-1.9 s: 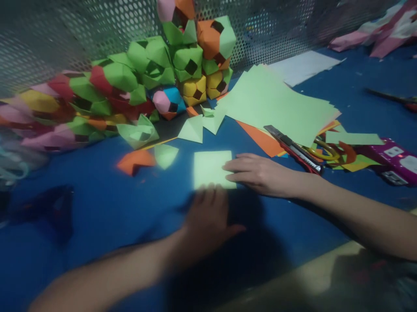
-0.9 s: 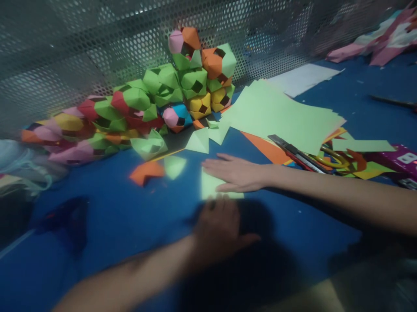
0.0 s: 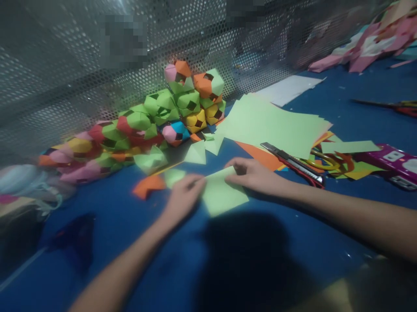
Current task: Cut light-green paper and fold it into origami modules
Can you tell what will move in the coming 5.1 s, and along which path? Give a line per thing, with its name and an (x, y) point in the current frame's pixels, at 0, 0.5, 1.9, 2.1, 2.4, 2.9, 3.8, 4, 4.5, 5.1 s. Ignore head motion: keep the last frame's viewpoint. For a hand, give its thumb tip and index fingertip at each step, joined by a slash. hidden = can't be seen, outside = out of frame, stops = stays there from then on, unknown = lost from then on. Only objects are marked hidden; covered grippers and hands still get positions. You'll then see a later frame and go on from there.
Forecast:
light-green folded paper: (223, 192) (228, 204) (216, 187) stops
red and black utility knife: (294, 165) (294, 165) (294, 165) (294, 165) (294, 165) (294, 165) (268, 175) (265, 175) (272, 183) (271, 183)
left hand: (204, 180)/(207, 183) (215, 187)/(216, 189) (217, 201)/(208, 184) (216, 201)/(209, 187) (216, 201)/(209, 190) (215, 198)/(206, 177) (214, 196)/(207, 175) (215, 196)/(207, 175) (212, 191)/(211, 175) (223, 192)/(231, 185)
right hand: (224, 179)/(225, 175) (220, 184)/(220, 187) (235, 188)/(229, 184) (230, 184)/(224, 172) (226, 183)/(220, 175) (237, 176)/(231, 161) (273, 180)/(259, 173) (269, 179)/(256, 173) (277, 187)/(261, 181) (279, 187)/(259, 181)

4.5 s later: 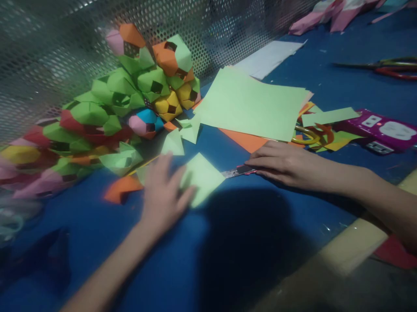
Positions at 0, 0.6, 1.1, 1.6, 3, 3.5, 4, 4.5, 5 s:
left hand: (191, 186)/(188, 170) (205, 185)/(213, 175) (206, 185)/(213, 175) (207, 184)/(214, 175) (214, 195)/(225, 182) (212, 193)/(220, 173) (211, 190)/(219, 177) stops
right hand: (257, 172)/(241, 167) (258, 173)/(239, 168) (259, 176)/(239, 171) (259, 179)/(241, 175) (254, 170)/(237, 168) (258, 171)/(240, 168) (257, 170)/(238, 169) (258, 175)/(239, 171) (260, 179)/(242, 176)

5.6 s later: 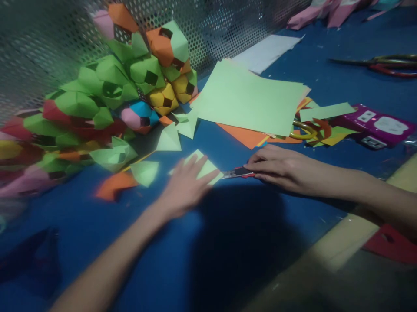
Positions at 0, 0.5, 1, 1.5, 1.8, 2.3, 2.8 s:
red and black utility knife: (250, 172) (250, 177) (247, 178) (244, 181) (239, 185) (233, 188) (229, 191)
left hand: (212, 187)/(217, 172) (211, 184)/(213, 172) (204, 182)/(208, 174) stops
right hand: (258, 177)/(239, 173) (257, 180)/(240, 175) (256, 183)/(240, 178) (253, 185)/(238, 181) (249, 188)/(235, 187) (245, 194)/(236, 194) (241, 200)/(234, 197)

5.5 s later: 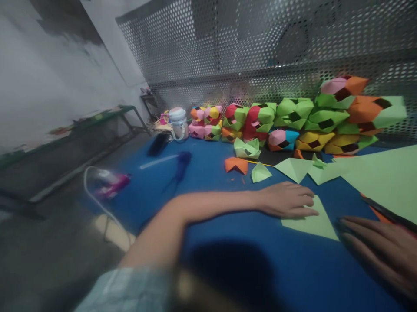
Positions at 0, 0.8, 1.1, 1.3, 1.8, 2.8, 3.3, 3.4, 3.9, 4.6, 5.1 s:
light-green folded paper: (309, 217) (301, 208) (298, 205) (306, 198) (310, 196) (284, 171) (280, 173) (279, 170) (287, 176) (306, 211) (297, 217)
light-green paper square: hidden hidden hidden (305, 211) (305, 211) (305, 211) (318, 204) (323, 205) (339, 221) stops
left hand: (318, 218)/(309, 209) (314, 216)/(310, 206) (298, 220)/(311, 217) (296, 196)/(299, 200) (301, 192)/(293, 194) (286, 159)/(278, 158) (279, 160)/(273, 157) (276, 160)/(272, 156) (278, 171)/(273, 164) (280, 197)/(281, 195) (274, 199)/(278, 198)
right hand: (342, 243)/(327, 227) (302, 227)/(294, 225) (323, 228)/(309, 230) (333, 199)/(313, 201) (328, 200)/(321, 195) (367, 194)/(359, 204) (329, 218)/(322, 220) (342, 215)/(339, 220) (361, 196)/(359, 201) (327, 219)/(317, 212) (327, 219)/(318, 218)

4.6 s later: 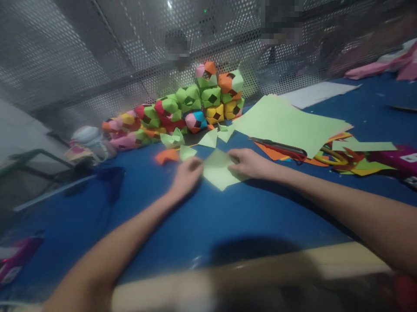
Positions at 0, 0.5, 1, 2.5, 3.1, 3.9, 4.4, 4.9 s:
light-green folded paper: (220, 169) (219, 177) (219, 179) (222, 178) (220, 178) (216, 188) stops
left hand: (202, 169)/(203, 167) (201, 172)/(203, 170) (201, 175)/(204, 177) (205, 172)/(206, 176) (207, 173)/(208, 174) (202, 182)/(208, 182) (201, 181)/(204, 183) (201, 181)/(205, 183)
right hand: (232, 167)/(226, 166) (234, 167)/(230, 170) (225, 174)/(223, 179) (231, 180)/(235, 183) (225, 165)/(222, 167) (223, 186)/(227, 190) (225, 190)/(231, 194) (225, 191)/(232, 195)

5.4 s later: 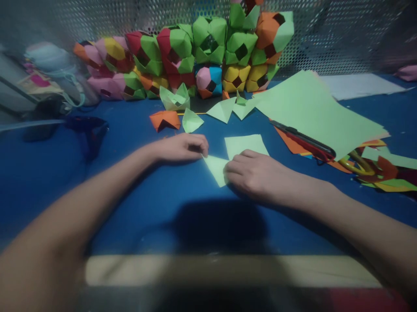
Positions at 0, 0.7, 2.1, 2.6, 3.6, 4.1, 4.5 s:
light-green folded paper: (219, 169) (220, 170) (230, 168) (231, 167) (229, 166) (225, 165) (224, 170)
left hand: (202, 158)/(206, 160) (208, 155)/(208, 158) (222, 177)/(222, 177) (218, 179)/(221, 178) (219, 178)/(223, 178) (219, 178)/(223, 179) (218, 176)/(210, 173)
right hand: (231, 177)/(233, 181) (236, 185)/(236, 190) (254, 164)/(245, 166) (263, 164)/(259, 172) (270, 163)/(268, 173) (241, 171)/(231, 174) (245, 172)/(242, 178)

